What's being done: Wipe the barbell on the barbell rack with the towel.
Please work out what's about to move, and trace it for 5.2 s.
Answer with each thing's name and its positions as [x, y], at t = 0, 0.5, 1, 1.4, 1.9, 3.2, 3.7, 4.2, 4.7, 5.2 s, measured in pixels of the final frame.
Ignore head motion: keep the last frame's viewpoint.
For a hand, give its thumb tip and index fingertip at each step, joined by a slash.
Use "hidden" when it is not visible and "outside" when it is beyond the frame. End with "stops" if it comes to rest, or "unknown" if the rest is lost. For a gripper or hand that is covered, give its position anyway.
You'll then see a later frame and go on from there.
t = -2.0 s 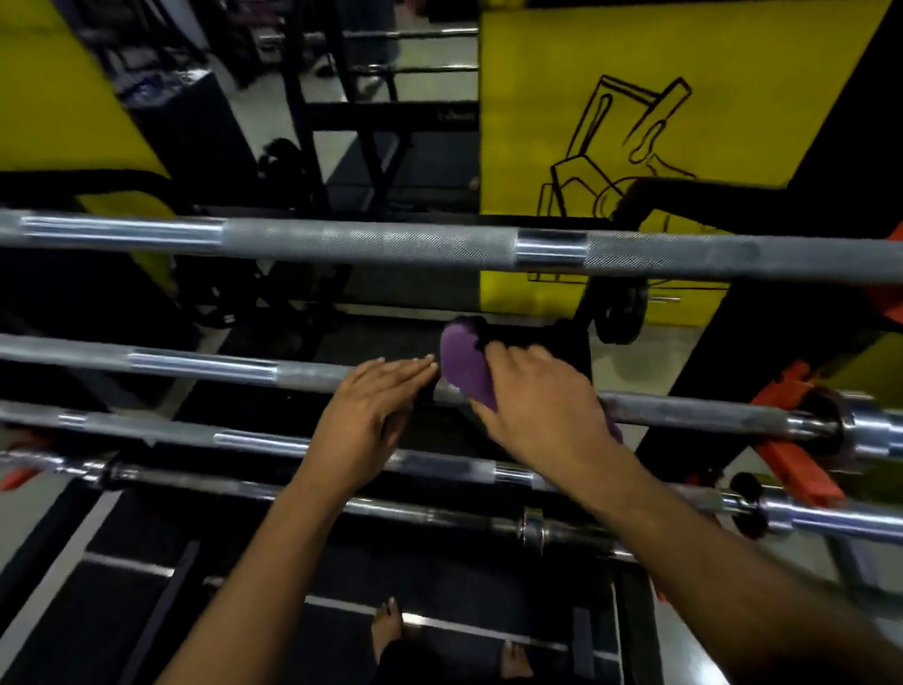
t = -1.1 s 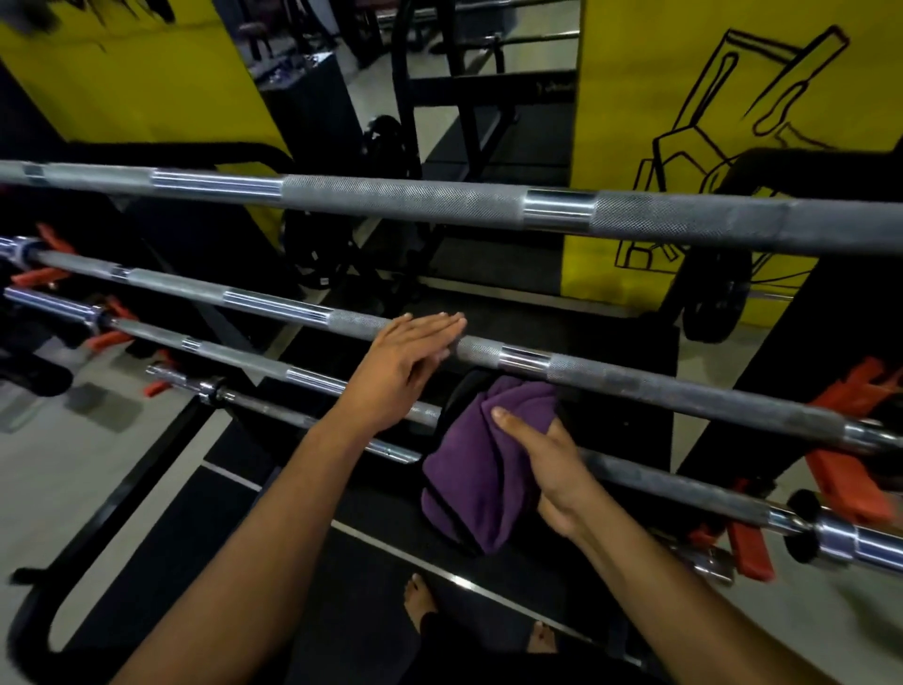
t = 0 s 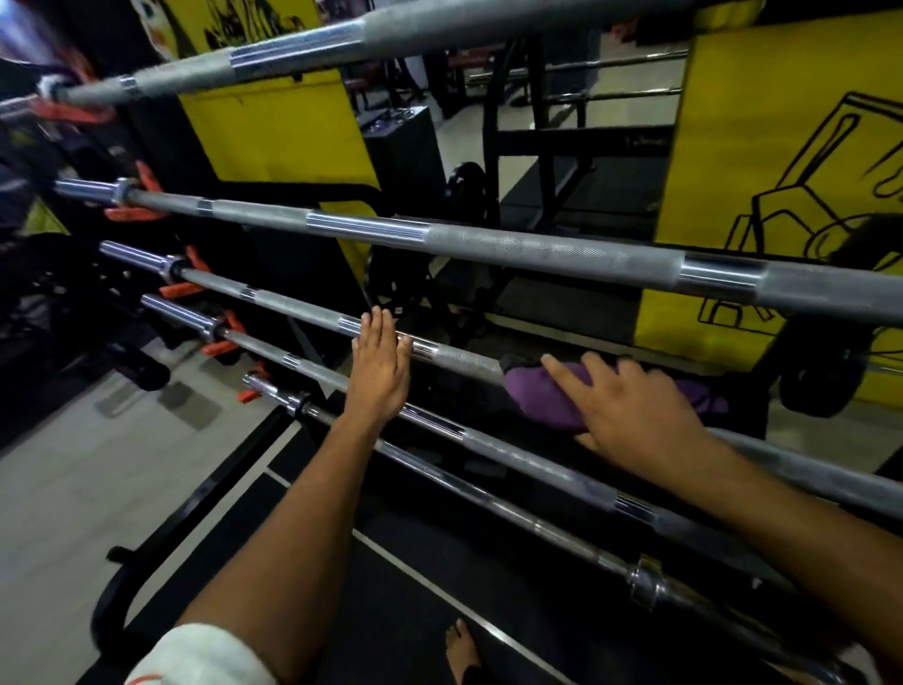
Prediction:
purple and black towel: [564, 395] [471, 377] [462, 373] [530, 404] [441, 343] [355, 331] [341, 321] [291, 361] [299, 444] [298, 447]
left hand: [403, 338]/[384, 314] [397, 343]/[383, 315] [399, 342]/[383, 313] [400, 344]/[380, 313] [344, 329]/[333, 297] [304, 314]/[315, 300] [304, 330]/[319, 300] [268, 339]/[289, 346] [263, 456]/[280, 462] [316, 426]/[375, 408]
right hand: [561, 433]/[544, 350] [495, 393]/[456, 343] [491, 400]/[460, 342] [563, 429]/[511, 366] [449, 373]/[428, 310] [350, 349]/[353, 301] [307, 337]/[336, 310] [292, 404]/[304, 400] [312, 447]/[330, 441] [325, 448]/[330, 405]

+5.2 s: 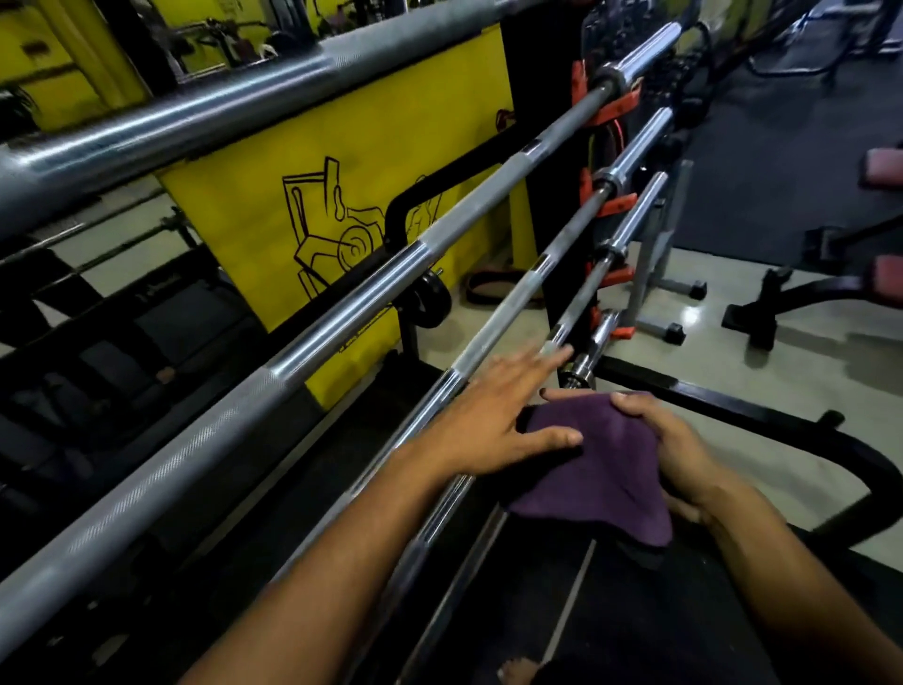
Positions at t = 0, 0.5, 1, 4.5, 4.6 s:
purple and black towel: [593, 469] [579, 423] [591, 374] hidden hidden
left hand: [578, 430]/[571, 350] [596, 357]/[614, 359] [552, 346]/[548, 347] unknown
right hand: [615, 393]/[562, 398] [604, 386]/[595, 392] [618, 344]/[600, 358] unknown

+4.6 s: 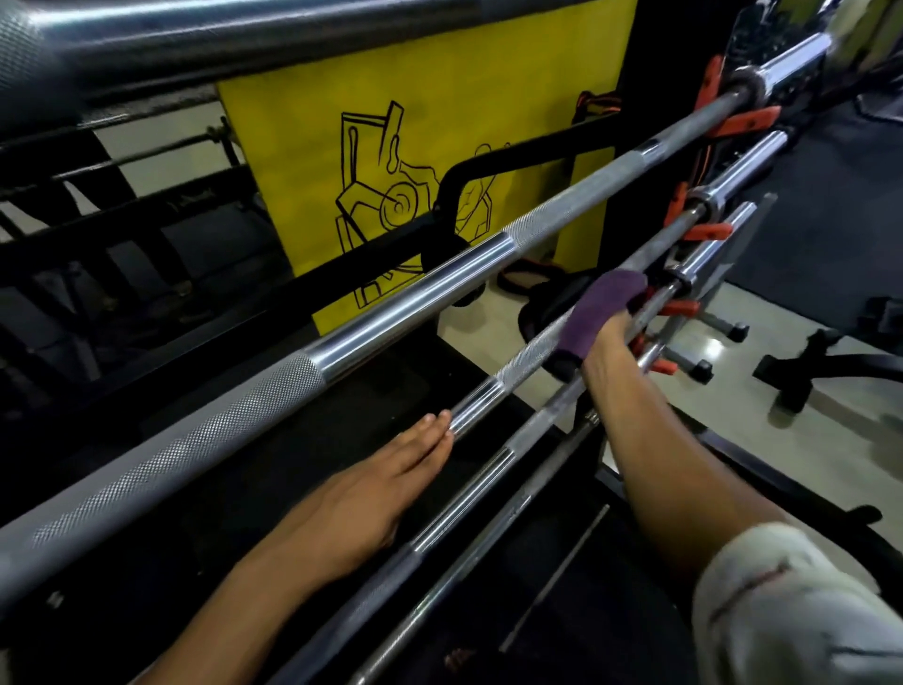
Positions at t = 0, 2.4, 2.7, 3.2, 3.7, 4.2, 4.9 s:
purple and black towel: hidden hidden [449, 419] [330, 514] outside [159, 671] outside
left hand: [374, 495]/[456, 421] outside/[242, 622] [190, 682]/[242, 621] outside outside outside outside

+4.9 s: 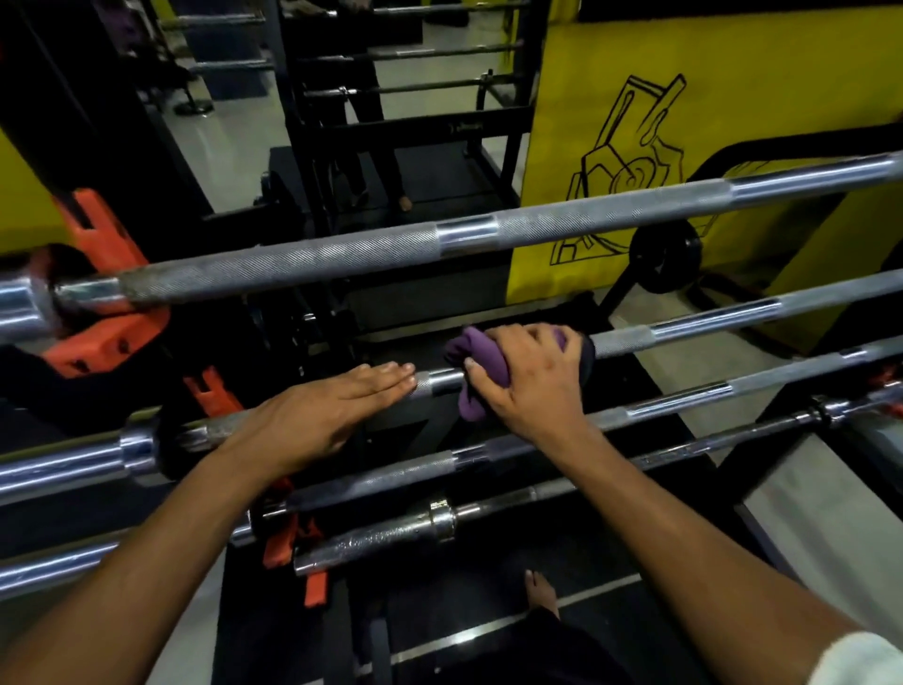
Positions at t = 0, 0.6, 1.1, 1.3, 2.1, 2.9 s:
purple and black towel: [487, 364] [440, 372] [454, 381] [497, 446] outside hidden
left hand: [353, 404]/[409, 375] [360, 405]/[371, 368] [360, 417]/[365, 375] [377, 489]/[376, 433] outside unknown
right hand: [475, 361]/[495, 344] [418, 374]/[456, 370] [447, 399]/[458, 370] [494, 457]/[499, 443] outside unknown

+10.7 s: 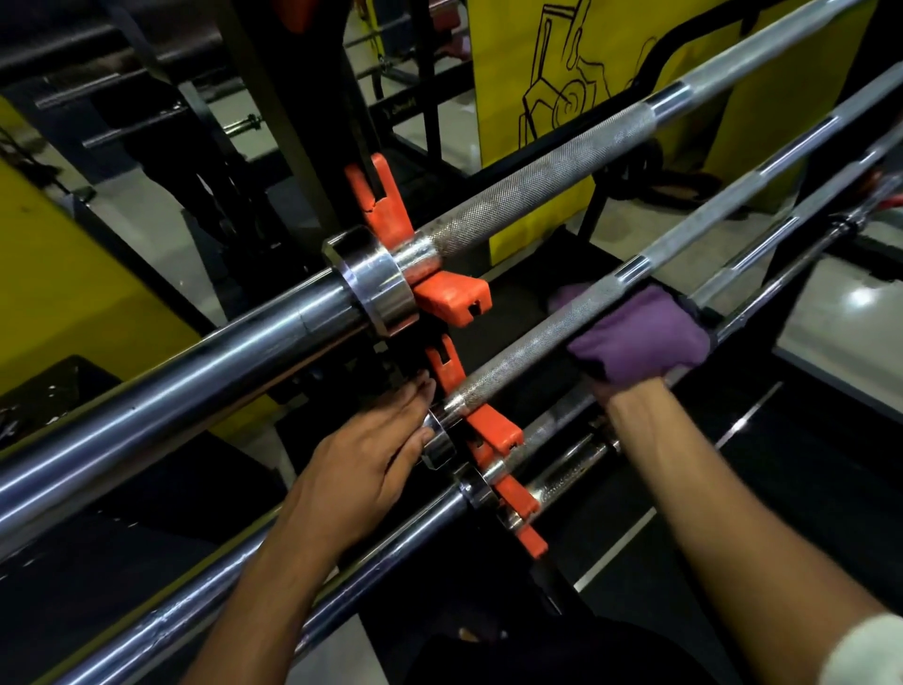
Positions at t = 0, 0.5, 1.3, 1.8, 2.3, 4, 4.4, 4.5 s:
purple and black towel: hidden hidden [570, 361] [487, 455] [511, 443] [401, 516] hidden hidden

